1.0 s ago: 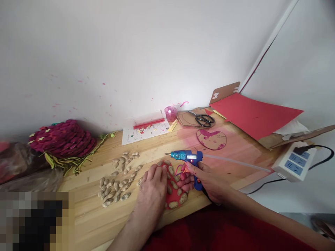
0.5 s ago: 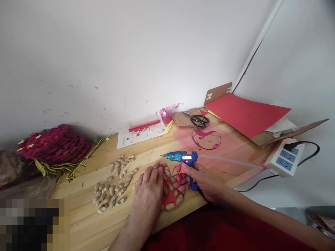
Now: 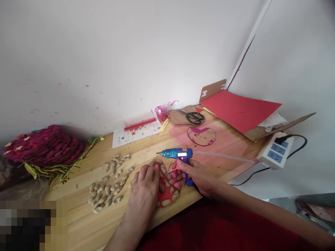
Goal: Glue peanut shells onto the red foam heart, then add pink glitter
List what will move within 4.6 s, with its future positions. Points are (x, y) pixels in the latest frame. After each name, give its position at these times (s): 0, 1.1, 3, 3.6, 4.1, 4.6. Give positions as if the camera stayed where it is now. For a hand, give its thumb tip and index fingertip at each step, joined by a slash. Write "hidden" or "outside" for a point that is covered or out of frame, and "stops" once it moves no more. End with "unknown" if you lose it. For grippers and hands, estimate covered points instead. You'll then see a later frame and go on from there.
right hand: (175, 161)/(175, 170) (175, 161)/(175, 166) (185, 161)/(178, 163) (184, 162)/(183, 172) (176, 174)/(180, 175) (170, 169)/(180, 177)

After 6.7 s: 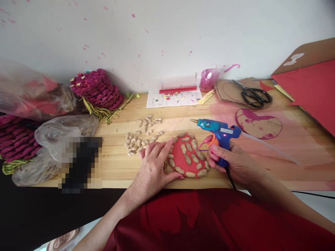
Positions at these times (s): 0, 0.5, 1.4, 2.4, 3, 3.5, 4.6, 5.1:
blue hot glue gun: (224, 132) (228, 133) (229, 138) (242, 139) (242, 133) (243, 136) (246, 132) (244, 131)
red foam heart with peanut shells and tassel: (188, 157) (188, 157) (188, 157) (187, 147) (187, 146) (188, 142) stops
left hand: (180, 173)/(173, 141) (179, 166)/(171, 140) (165, 163)/(167, 157) (174, 169)/(179, 168) (178, 173)/(188, 177) (173, 171)/(185, 167) (186, 176)/(193, 174) (165, 147)/(169, 145)
right hand: (209, 146)/(208, 144) (210, 145)/(211, 147) (211, 148)/(215, 155) (223, 147)/(221, 148) (224, 141)/(224, 140) (223, 144)/(224, 143) (227, 138)/(227, 138) (225, 137)/(225, 136)

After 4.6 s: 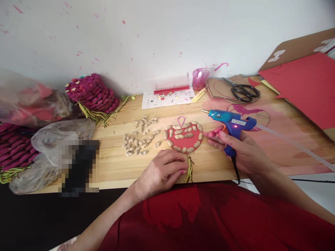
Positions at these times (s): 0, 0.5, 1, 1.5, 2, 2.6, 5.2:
left hand: (183, 170)/(189, 167) (161, 144)/(165, 142) (163, 140)/(173, 133) (171, 134)/(179, 132) (193, 126)/(189, 127) (191, 126)/(190, 127) (125, 150)/(128, 147)

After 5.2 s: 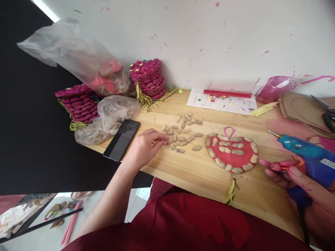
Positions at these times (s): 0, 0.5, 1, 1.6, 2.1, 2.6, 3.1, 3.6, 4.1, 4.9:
blue hot glue gun: hidden hidden (331, 161) (306, 143) (310, 145) (309, 154) (324, 177) (319, 181) stops
red foam heart with peanut shells and tassel: (232, 152) (232, 152) (232, 152) (232, 152) (226, 154) (235, 158) (231, 165) (238, 164) stops
peanut shell half: hidden hidden (180, 150) (174, 158) (172, 157) (215, 173) (207, 161) hidden hidden hidden
left hand: (164, 141)/(167, 139) (170, 145)/(171, 144) (168, 150)/(171, 149) (170, 156)/(170, 154) (169, 159)/(169, 159) (212, 176)/(210, 176) (206, 164)/(203, 164) (227, 177)/(227, 179) (234, 176)/(232, 177) (234, 175)/(237, 180)

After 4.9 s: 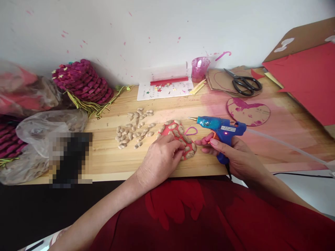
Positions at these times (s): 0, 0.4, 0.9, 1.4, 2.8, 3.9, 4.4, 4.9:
left hand: (182, 149)/(185, 152) (176, 143)/(175, 151) (173, 144)/(179, 145) (175, 149)/(181, 148) (175, 154)/(179, 152) (179, 143)/(180, 147) (178, 145)/(183, 146) (174, 144)/(180, 140)

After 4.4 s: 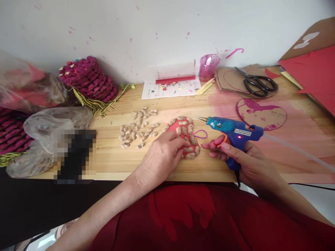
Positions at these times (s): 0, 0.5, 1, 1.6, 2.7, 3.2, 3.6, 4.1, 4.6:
blue hot glue gun: (238, 133) (238, 133) (239, 134) (237, 133) (225, 140) (222, 147) (221, 154) (240, 164) (236, 170)
peanut shell half: hidden hidden hidden hidden (176, 150) (192, 166) (190, 173) (176, 159) (172, 156)
left hand: (182, 147)/(188, 148) (178, 146)/(184, 142) (187, 147)/(188, 149) (186, 147)/(187, 151) (177, 155)/(175, 153) (195, 174)/(190, 167) (194, 184)/(188, 172) (176, 167)/(173, 161) (172, 163)/(169, 159)
right hand: (219, 140)/(217, 142) (219, 140)/(217, 142) (218, 141)/(214, 142) (220, 141)/(216, 142) (200, 156)/(200, 157) (193, 167)/(196, 162) (192, 175)/(195, 171) (222, 174)/(210, 183) (221, 182)/(212, 186)

